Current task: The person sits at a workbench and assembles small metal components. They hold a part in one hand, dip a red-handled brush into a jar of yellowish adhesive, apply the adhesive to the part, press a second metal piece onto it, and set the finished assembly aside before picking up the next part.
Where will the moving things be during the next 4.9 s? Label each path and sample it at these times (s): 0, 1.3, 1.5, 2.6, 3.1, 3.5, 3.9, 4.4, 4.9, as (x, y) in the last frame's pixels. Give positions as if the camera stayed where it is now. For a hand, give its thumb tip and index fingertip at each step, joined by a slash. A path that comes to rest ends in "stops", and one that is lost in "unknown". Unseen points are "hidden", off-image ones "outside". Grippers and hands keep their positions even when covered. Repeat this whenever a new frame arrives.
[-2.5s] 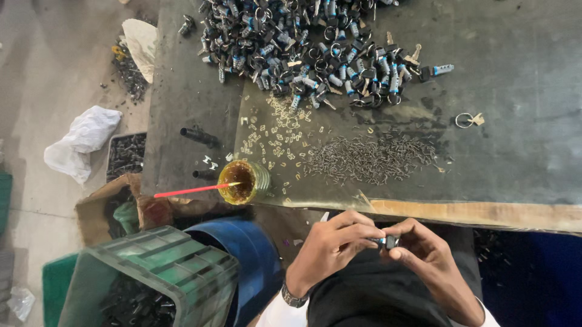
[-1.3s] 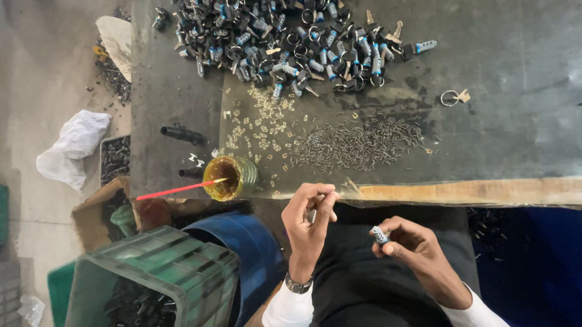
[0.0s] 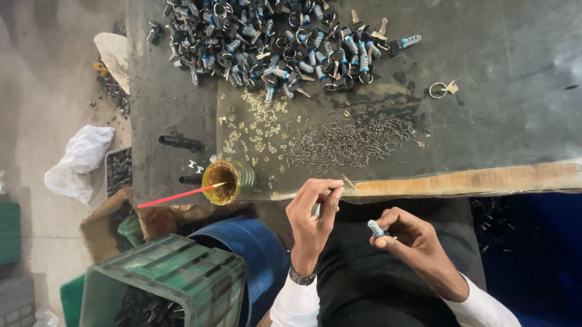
lock cylinder with black key: (376, 230) (388, 227) (391, 228) (386, 219) (383, 221) (386, 217) (385, 217) (376, 221) (367, 222)
left hand: (339, 188)/(338, 184) (368, 187)/(364, 167) (373, 190)/(365, 167) (367, 216)/(360, 212) (372, 218)/(368, 216) (373, 214)/(369, 214) (374, 214)/(370, 214) (265, 214)/(271, 210) (185, 189)/(185, 185)
right hand: (377, 243)/(378, 230) (389, 237)/(391, 231) (394, 239)/(395, 231) (388, 228)/(388, 225) (383, 231)/(388, 223) (384, 227)/(390, 219) (386, 228)/(393, 218) (379, 227)/(377, 225) (374, 228)/(372, 228)

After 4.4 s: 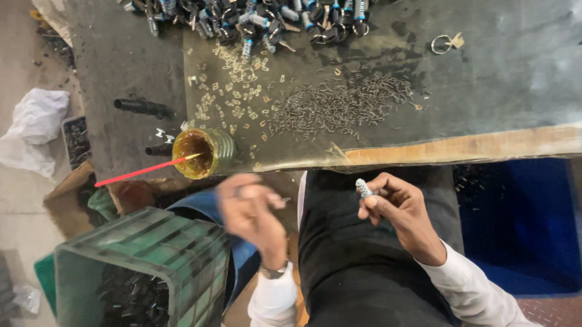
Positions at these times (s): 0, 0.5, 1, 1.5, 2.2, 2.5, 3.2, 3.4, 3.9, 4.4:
red-handled brush: (148, 170) (149, 168) (151, 178) (174, 198) (286, 188) (287, 184) (282, 182) (267, 191) (150, 161) (150, 161)
lock cylinder with black key: (365, 190) (355, 191) (350, 195) (349, 195) (353, 186) (351, 188) (350, 190) (355, 190) (482, 191) hidden
left hand: (247, 187)/(254, 183) (153, 162)/(153, 157) (147, 172)/(147, 174) (153, 200)/(170, 200) (269, 184)/(273, 184) (272, 178)/(277, 181) (266, 177)/(270, 178) (247, 186)/(255, 188) (129, 221)/(134, 218) (314, 63)/(306, 53)
right hand: (368, 197)/(365, 194) (363, 197)/(360, 197) (357, 201)/(357, 201) (354, 201)/(354, 202) (362, 193)/(361, 192) (357, 195)/(357, 193) (354, 200)/(354, 194) (357, 199)/(359, 195) (477, 191)/(485, 186) (430, 193)/(434, 178)

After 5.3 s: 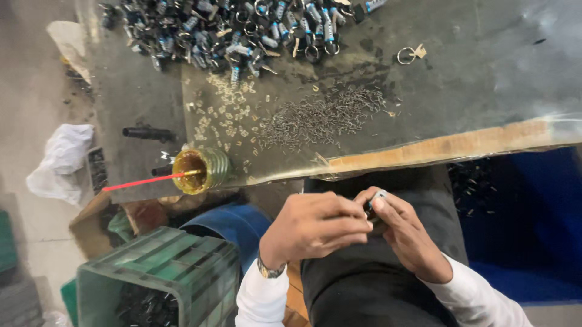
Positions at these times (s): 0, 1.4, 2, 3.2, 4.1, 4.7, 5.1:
red-handled brush: (153, 180) (153, 180) (153, 180) (153, 180) (153, 180) (153, 180) (160, 165)
lock cylinder with black key: (375, 202) (391, 175) (381, 185) (355, 193) (348, 205) (340, 205) (339, 205)
left hand: (367, 238)/(373, 227) (341, 183)/(345, 182) (341, 182)/(337, 177) (338, 200)/(333, 193) (338, 208)/(332, 205) (159, 196)/(140, 191) (155, 161)/(154, 164)
right hand: (376, 194)/(355, 205) (395, 181)/(385, 178) (380, 180)/(382, 179) (360, 202)/(356, 193) (357, 211)/(354, 203) (346, 211)/(340, 204) (345, 212)/(340, 205)

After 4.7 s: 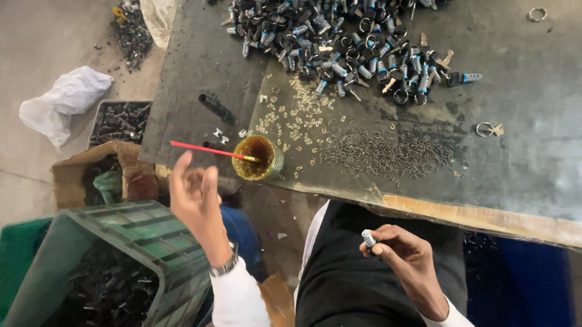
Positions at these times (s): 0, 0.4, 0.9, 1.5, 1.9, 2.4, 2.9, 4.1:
red-handled brush: (215, 151) (220, 140) (209, 140) (206, 166) (240, 190) (327, 209) (320, 205) (221, 141)
lock cylinder with black key: (369, 240) (368, 240) (372, 235) (368, 236) (370, 231) (378, 229) (374, 232) (476, 254)
left hand: (210, 169)/(192, 157) (214, 135)/(209, 137) (210, 134)/(213, 134) (213, 157)/(208, 159) (232, 183)/(237, 186) (319, 201)/(319, 203) (313, 195)/(315, 199) (191, 211)/(166, 209)
right hand: (374, 248)/(370, 239) (373, 248)/(369, 240) (376, 245)/(371, 235) (373, 244)/(368, 237) (379, 238)/(371, 233) (390, 237)/(382, 230) (380, 241)/(376, 228) (484, 257)/(482, 254)

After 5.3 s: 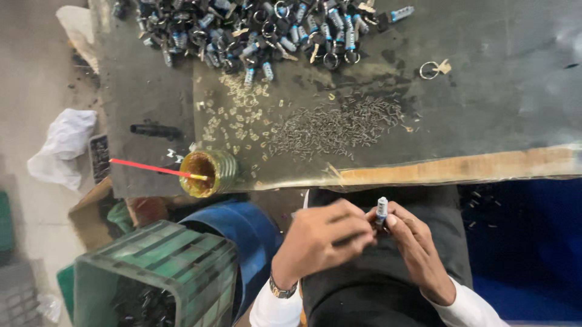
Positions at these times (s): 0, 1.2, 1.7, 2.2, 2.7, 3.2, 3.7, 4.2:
lock cylinder with black key: (382, 211) (394, 198) (410, 199) (394, 181) (382, 204) (375, 209) stops
left hand: (365, 234)/(365, 228) (363, 213)/(362, 204) (374, 216)/(374, 210) (332, 190)/(329, 189) (347, 202)/(344, 198) (364, 211)/(360, 205) stops
right hand: (392, 217)/(370, 218) (378, 204)/(370, 203) (390, 209)/(385, 209) (380, 178)/(386, 170) (393, 207)/(374, 195) (372, 226)/(382, 209) (369, 227)/(383, 211) (371, 222)/(383, 207)

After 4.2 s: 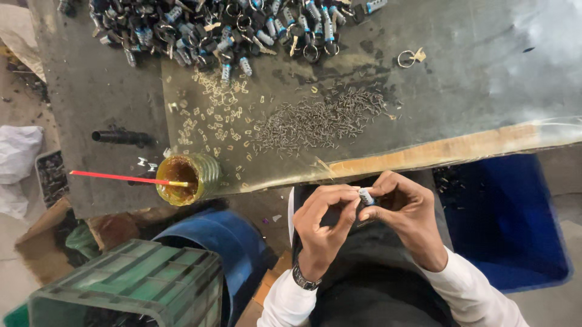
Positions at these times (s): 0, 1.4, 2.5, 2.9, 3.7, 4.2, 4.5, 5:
red-handled brush: (130, 179) (130, 179) (128, 228) (253, 212) (277, 211) (279, 215) (269, 218) (144, 226)
lock cylinder with black key: (366, 197) (351, 217) (340, 208) (340, 197) (341, 195) (341, 194) (342, 195) (438, 184)
left hand: (355, 199)/(352, 193) (201, 222)/(212, 213) (121, 221)/(119, 224) (236, 214)/(237, 210) (267, 217)/(261, 213) (269, 218)/(264, 215) (260, 218)/(255, 216) (136, 232)/(122, 232)
right hand: (362, 213)/(372, 196) (355, 227)/(354, 219) (343, 217)/(338, 207) (350, 205)/(345, 198) (349, 199)/(344, 194) (350, 201)/(345, 194) (350, 201)/(345, 194) (437, 182)/(441, 182)

